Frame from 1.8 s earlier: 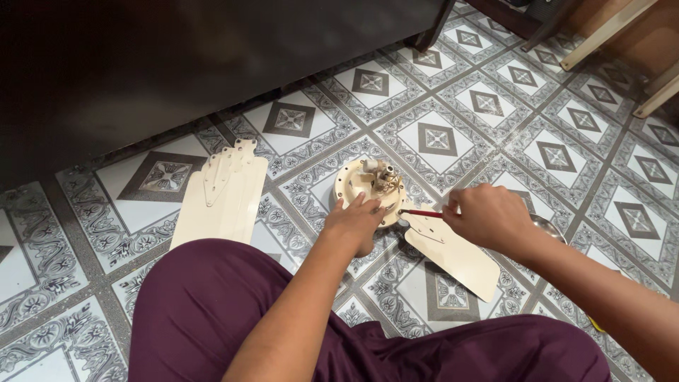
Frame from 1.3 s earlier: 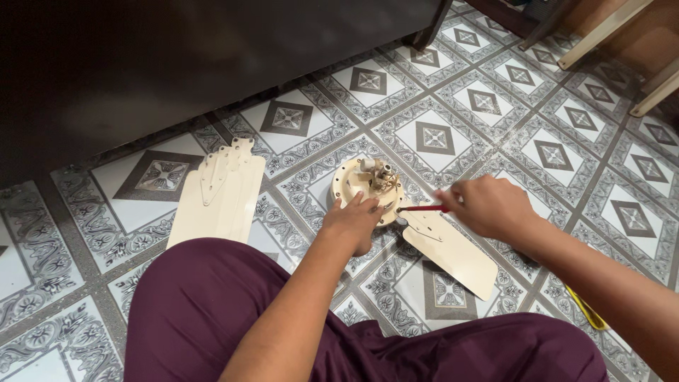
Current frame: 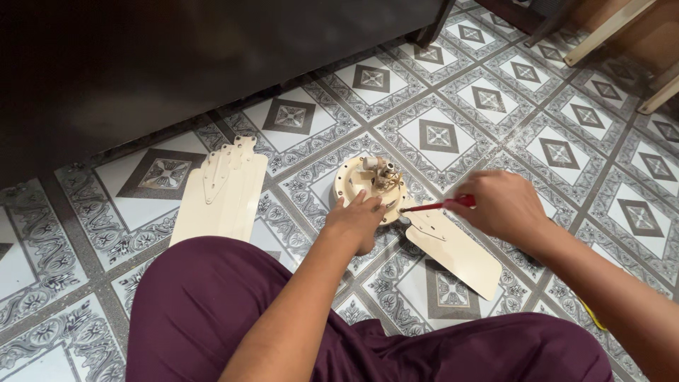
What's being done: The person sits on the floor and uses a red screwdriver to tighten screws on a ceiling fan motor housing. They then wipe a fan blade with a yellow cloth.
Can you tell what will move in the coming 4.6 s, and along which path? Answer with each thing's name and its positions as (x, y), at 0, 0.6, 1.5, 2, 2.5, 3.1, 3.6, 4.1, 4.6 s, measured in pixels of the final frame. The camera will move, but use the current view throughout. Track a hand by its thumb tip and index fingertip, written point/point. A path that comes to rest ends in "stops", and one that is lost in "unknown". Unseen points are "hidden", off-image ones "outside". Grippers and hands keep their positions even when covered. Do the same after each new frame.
red screwdriver: (440, 205) (440, 210) (473, 205) (471, 190) (479, 212) stops
left hand: (356, 235)/(383, 206) (356, 235)/(384, 206) (396, 206)/(409, 198) (402, 205)/(404, 205) (402, 206)/(405, 205) (368, 246)/(391, 200) (367, 248)/(393, 202) stops
right hand: (443, 204)/(451, 201) (464, 209)/(460, 202) (475, 224)/(473, 211) (453, 216)/(458, 203) (453, 224)/(457, 208) (411, 208)/(416, 205) (409, 204)/(410, 199) (411, 210)/(412, 203) (407, 210)/(410, 205)

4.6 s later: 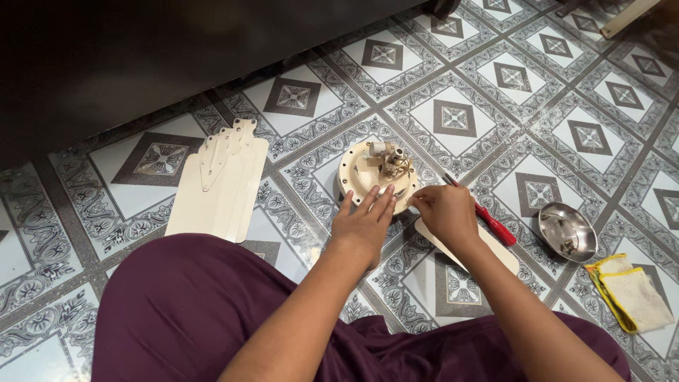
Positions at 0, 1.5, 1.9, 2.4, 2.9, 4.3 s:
left hand: (362, 244)/(394, 195) (364, 246)/(394, 197) (362, 245)/(393, 197) (362, 242)/(394, 194) (359, 243)/(392, 203) (451, 240)/(472, 224)
right hand: (411, 201)/(415, 195) (411, 201)/(414, 194) (416, 200)/(414, 193) (442, 201)/(441, 193) (437, 244)/(436, 233) (554, 214)/(553, 210)

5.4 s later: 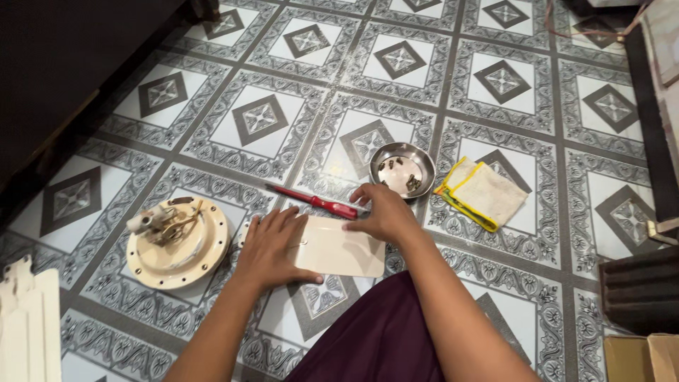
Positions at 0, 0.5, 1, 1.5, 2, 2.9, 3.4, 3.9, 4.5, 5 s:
cream fan blade: (324, 246) (325, 248) (321, 257) (312, 267) (304, 234) (309, 273) (285, 246) (303, 246) (303, 260) (333, 243)
yellow-edged cloth: (483, 195) (483, 195) (483, 195) (483, 195) (483, 195) (483, 195) (483, 195) (476, 185) (417, 242) (423, 196)
left hand: (320, 286)/(305, 211) (314, 290)/(300, 218) (309, 306)/(290, 230) (279, 312)/(279, 245) (236, 277)/(236, 225) (295, 280)/(297, 268) (265, 307)/(279, 266) (279, 295)/(290, 261) (286, 303)/(293, 262) (297, 251)/(309, 237)
right hand: (346, 230)/(354, 199) (350, 261)/(346, 204) (350, 262)/(346, 209) (346, 234)/(351, 217) (358, 220)/(368, 208) (317, 325)/(299, 321) (328, 320)/(300, 287) (426, 193)/(431, 175) (398, 245)/(427, 226) (417, 205)/(443, 197)

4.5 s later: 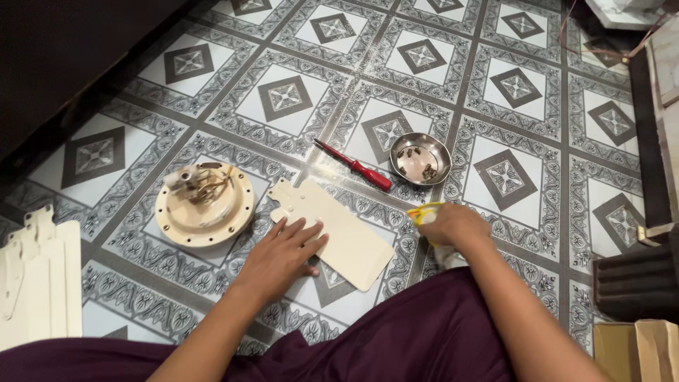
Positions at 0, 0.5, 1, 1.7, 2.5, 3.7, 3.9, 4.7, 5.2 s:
cream fan blade: (334, 233) (367, 219) (346, 241) (342, 239) (352, 242) (362, 210) (360, 196) (291, 155) (308, 171)
yellow-edged cloth: (437, 228) (453, 181) (410, 189) (391, 207) (318, 230) (435, 186) (424, 188) (362, 206) (407, 177)
left hand: (316, 272)/(326, 235) (334, 223)/(345, 211) (318, 229)/(330, 219) (297, 280)/(299, 249) (301, 267)/(299, 228) (301, 237)/(298, 205) (305, 235)/(298, 205) (306, 214)/(301, 193) (301, 200)/(297, 188)
right hand: (418, 230)/(445, 215) (447, 191)/(469, 185) (409, 200)/(423, 185) (394, 220)/(402, 196) (320, 245)/(312, 221) (449, 174)/(429, 170) (426, 184)/(408, 177) (357, 208)/(347, 209) (402, 176)/(391, 176)

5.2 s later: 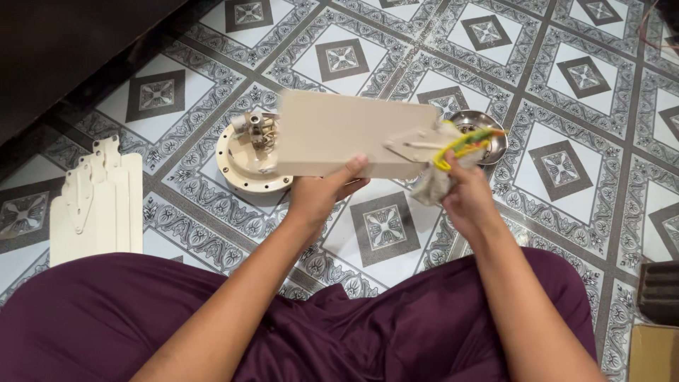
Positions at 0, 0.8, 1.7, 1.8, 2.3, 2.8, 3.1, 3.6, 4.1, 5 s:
cream fan blade: (361, 136) (388, 157) (373, 216) (381, 197) (394, 188) (404, 170) (403, 170) (397, 160) (389, 151) (413, 140)
yellow-edged cloth: (454, 157) (419, 184) (387, 167) (403, 159) (462, 140) (376, 152) (377, 154) (387, 154) (425, 150) (397, 183)
left hand: (359, 158)/(352, 148) (360, 187)/(325, 163) (362, 170)/(361, 155) (352, 158)/(347, 139) (355, 164)/(355, 163) (348, 162)/(350, 159) (351, 161)/(352, 158) (347, 157)/(348, 148) (323, 149)/(320, 140) (372, 183)/(366, 173)
right hand: (451, 155)/(438, 154) (402, 197)/(392, 189) (392, 194)/(389, 176) (400, 182)/(397, 169) (463, 155)/(458, 145) (385, 177)/(394, 137) (378, 180)/(387, 136) (400, 147)/(407, 144) (436, 141)/(442, 148) (416, 174)/(397, 169)

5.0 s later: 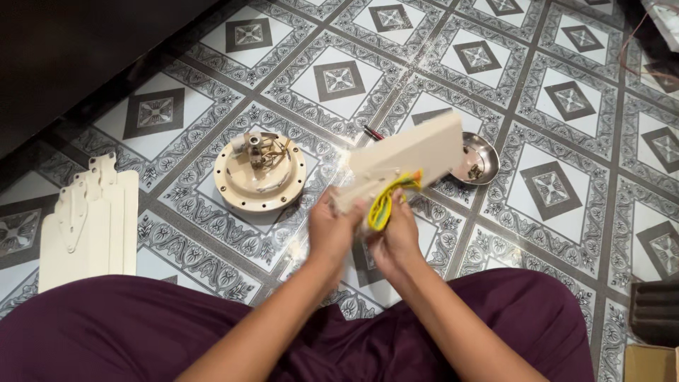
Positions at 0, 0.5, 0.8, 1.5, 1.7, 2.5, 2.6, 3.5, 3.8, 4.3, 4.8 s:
cream fan blade: (403, 161) (370, 151) (336, 142) (365, 174) (383, 194) (381, 218) (382, 224) (372, 187) stops
yellow-edged cloth: (388, 199) (393, 207) (381, 218) (452, 189) (468, 212) (430, 214) (434, 210) (344, 209) (360, 189) (349, 182) (402, 186)
left hand: (364, 201)/(358, 190) (349, 190)/(344, 176) (335, 178)/(328, 167) (318, 168)/(332, 161) (307, 167)/(327, 166) (340, 225)/(346, 201) (360, 245)/(353, 205) (352, 249)/(330, 195) (359, 247)/(331, 196) stops
right hand: (408, 191)/(388, 185) (396, 189)/(385, 188) (375, 202)/(366, 201) (451, 190)/(457, 178) (462, 208)/(467, 197) (437, 214)/(445, 198) (438, 212)/(445, 196) (339, 223)/(344, 204) (363, 186)/(370, 180) (356, 198)/(355, 180) (410, 189)/(416, 181)

